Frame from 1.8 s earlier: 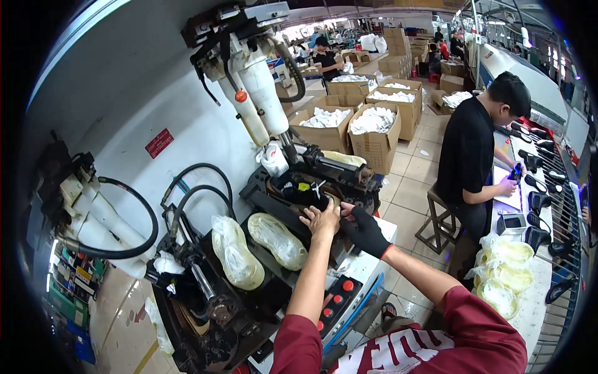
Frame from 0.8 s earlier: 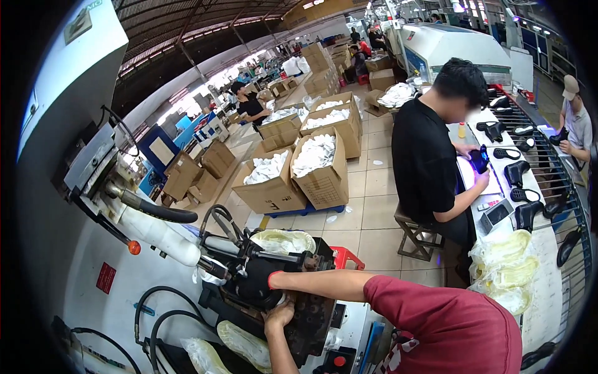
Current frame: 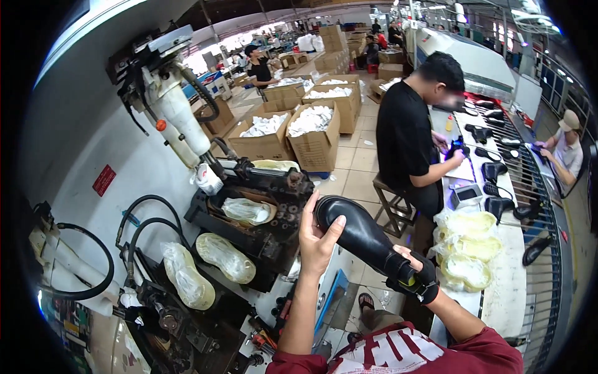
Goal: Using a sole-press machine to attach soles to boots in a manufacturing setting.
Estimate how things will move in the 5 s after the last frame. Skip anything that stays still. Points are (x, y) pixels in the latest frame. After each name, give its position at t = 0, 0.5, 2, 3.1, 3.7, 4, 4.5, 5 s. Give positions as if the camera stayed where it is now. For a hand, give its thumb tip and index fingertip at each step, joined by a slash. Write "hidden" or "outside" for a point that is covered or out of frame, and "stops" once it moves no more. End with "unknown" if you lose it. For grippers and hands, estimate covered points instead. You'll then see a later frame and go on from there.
black ankle boot with yellow tab: (364, 238) (468, 276) (499, 295) (511, 331) stops
black ankle boot with yellow tab: hidden (466, 338) (466, 338) (459, 326) (432, 296) (360, 227) (251, 199) (241, 205)
left hand: (343, 218)/(320, 191) (464, 247)/(460, 224) (484, 301)/(495, 277) (390, 294)/(392, 292) (342, 325)/(343, 327) (333, 347)/(337, 348) (335, 363)/(338, 364) (336, 366)/(338, 367)
right hand: (388, 277)/(401, 254) (446, 307)/(461, 291) (494, 296)/(496, 282) (444, 358)/(463, 343) (436, 306)/(439, 295) (388, 218)/(382, 209) (251, 186)/(253, 184) (240, 204)/(240, 198)

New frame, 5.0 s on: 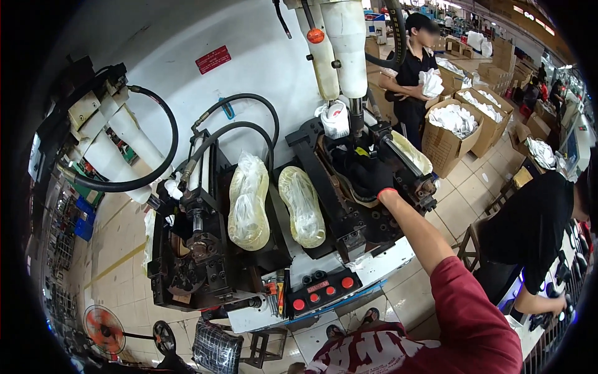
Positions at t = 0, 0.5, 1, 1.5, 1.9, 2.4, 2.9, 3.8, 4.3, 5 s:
black ankle boot with yellow tab: (353, 166) (360, 169) (359, 165) (358, 157) (373, 145) (359, 151) stops
left hand: (306, 348)/(306, 349) (344, 322)/(346, 317) (358, 306)/(358, 285) (372, 312)/(375, 297) (381, 322)/(387, 315) (362, 317)/(370, 306) (344, 322)/(350, 314) (370, 312)/(373, 307) (374, 319)/(375, 316) (313, 325)/(318, 315)
right hand: (355, 168)/(358, 160) (358, 177)/(363, 170) (359, 176)/(367, 167) (359, 169)/(370, 162) (359, 156)/(368, 146) (381, 156)/(386, 145) (411, 343)/(414, 342) (414, 344)/(415, 345) (416, 340)/(417, 341) (338, 309)/(332, 302)

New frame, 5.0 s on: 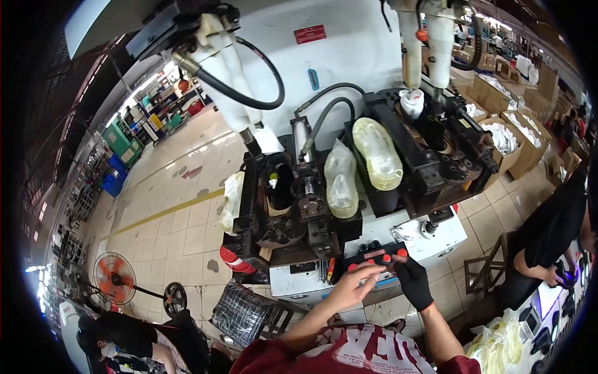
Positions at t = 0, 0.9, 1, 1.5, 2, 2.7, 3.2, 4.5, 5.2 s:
black ankle boot with yellow tab: (278, 187) (287, 183) (293, 177) (308, 239) (480, 326) outside outside hidden hidden
black ankle boot with teal last: outside outside outside outside outside outside hidden (399, 296) (266, 188)
left hand: (377, 277)/(383, 269) (298, 221)/(296, 213) (300, 224)/(298, 213) (266, 208)/(280, 192) (472, 334)/(489, 299) (443, 343)/(447, 341) (424, 318)/(426, 314) (397, 293)/(398, 278) (265, 180)/(256, 177)
right hand: (400, 266)/(396, 260) (279, 172)/(289, 171) (283, 160)/(292, 162) (339, 272)/(341, 247) (464, 341)/(476, 327) outside outside (427, 300)/(435, 289) (443, 249)/(438, 252)

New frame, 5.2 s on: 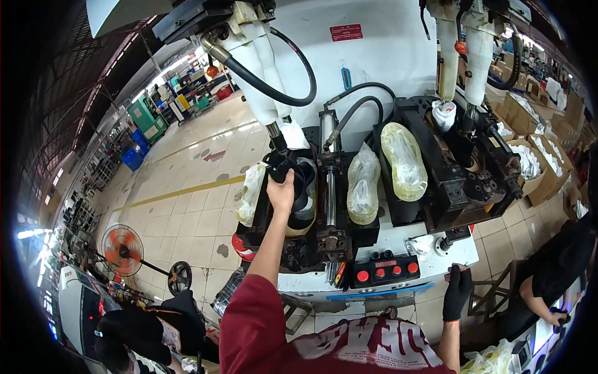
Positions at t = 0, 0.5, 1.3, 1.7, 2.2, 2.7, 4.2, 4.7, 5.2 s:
black ankle boot with yellow tab: (464, 150) (464, 150) (464, 150) (464, 150) (464, 150) (464, 150) (439, 161) (453, 159) (506, 207)
black ankle boot with teal last: (292, 180) (303, 182) (303, 179) (302, 180) (304, 175) (299, 160) stops
left hand: (291, 171)/(283, 167) (305, 174)/(293, 177) (305, 173)/(293, 179) (307, 177)/(296, 183) (311, 183)/(297, 188) (295, 220)/(290, 202) (449, 197)/(438, 188) (456, 200)/(447, 198) (462, 178)/(458, 177)
right hand: (456, 269)/(451, 271) (412, 272)/(410, 275) (353, 299)/(357, 297) (352, 297)/(354, 294) (359, 278)/(356, 271) (376, 301)/(381, 299) (436, 171)/(446, 156) (453, 146)/(456, 148) (520, 214)/(521, 209)

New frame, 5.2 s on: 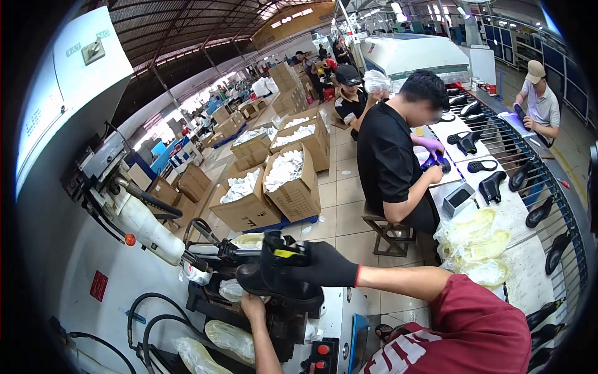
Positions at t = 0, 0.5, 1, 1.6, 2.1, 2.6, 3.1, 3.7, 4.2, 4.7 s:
black ankle boot with yellow tab: (278, 278) (400, 330) (509, 316) (541, 299) stops
black ankle boot with yellow tab: (557, 252) (557, 252) (557, 252) (557, 252) (557, 258) (557, 255) (491, 262) (361, 303) (245, 272) (245, 279)
left hand: (252, 285)/(252, 283) (381, 302)/(359, 274) (501, 316)/(506, 296) (438, 302)/(438, 297) (376, 322)/(378, 320) (419, 312)/(416, 310) (452, 279)/(465, 289) (349, 331)/(323, 307) (359, 358)/(353, 349) (351, 362)/(346, 356)
right hand: (286, 270)/(288, 256) (421, 344)/(432, 327) (505, 312)/(494, 307) (545, 293)/(545, 301) (568, 237)/(571, 238) (563, 236)/(566, 243) (523, 269)/(521, 266) (396, 324)/(379, 305) (238, 263)/(241, 262) (241, 283)/(237, 277)

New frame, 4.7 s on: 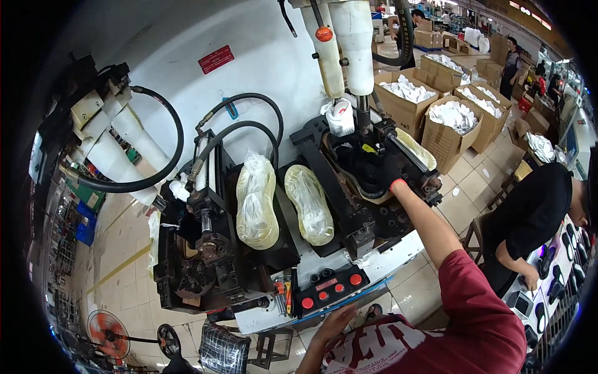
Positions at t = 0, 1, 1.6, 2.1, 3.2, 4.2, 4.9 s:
black ankle boot with yellow tab: (363, 164) (358, 165) (363, 161) (369, 145) hidden hidden hidden
left hand: (354, 313)/(357, 303) (376, 303)/(373, 291) (379, 306)/(379, 282) (340, 333)/(343, 320) (358, 311)/(358, 311) (400, 309)/(408, 310) (389, 318)/(389, 315)
right hand: (362, 166)/(363, 158) (356, 171)/(363, 162) (369, 172)/(375, 165) (365, 150)/(375, 130) outside unknown

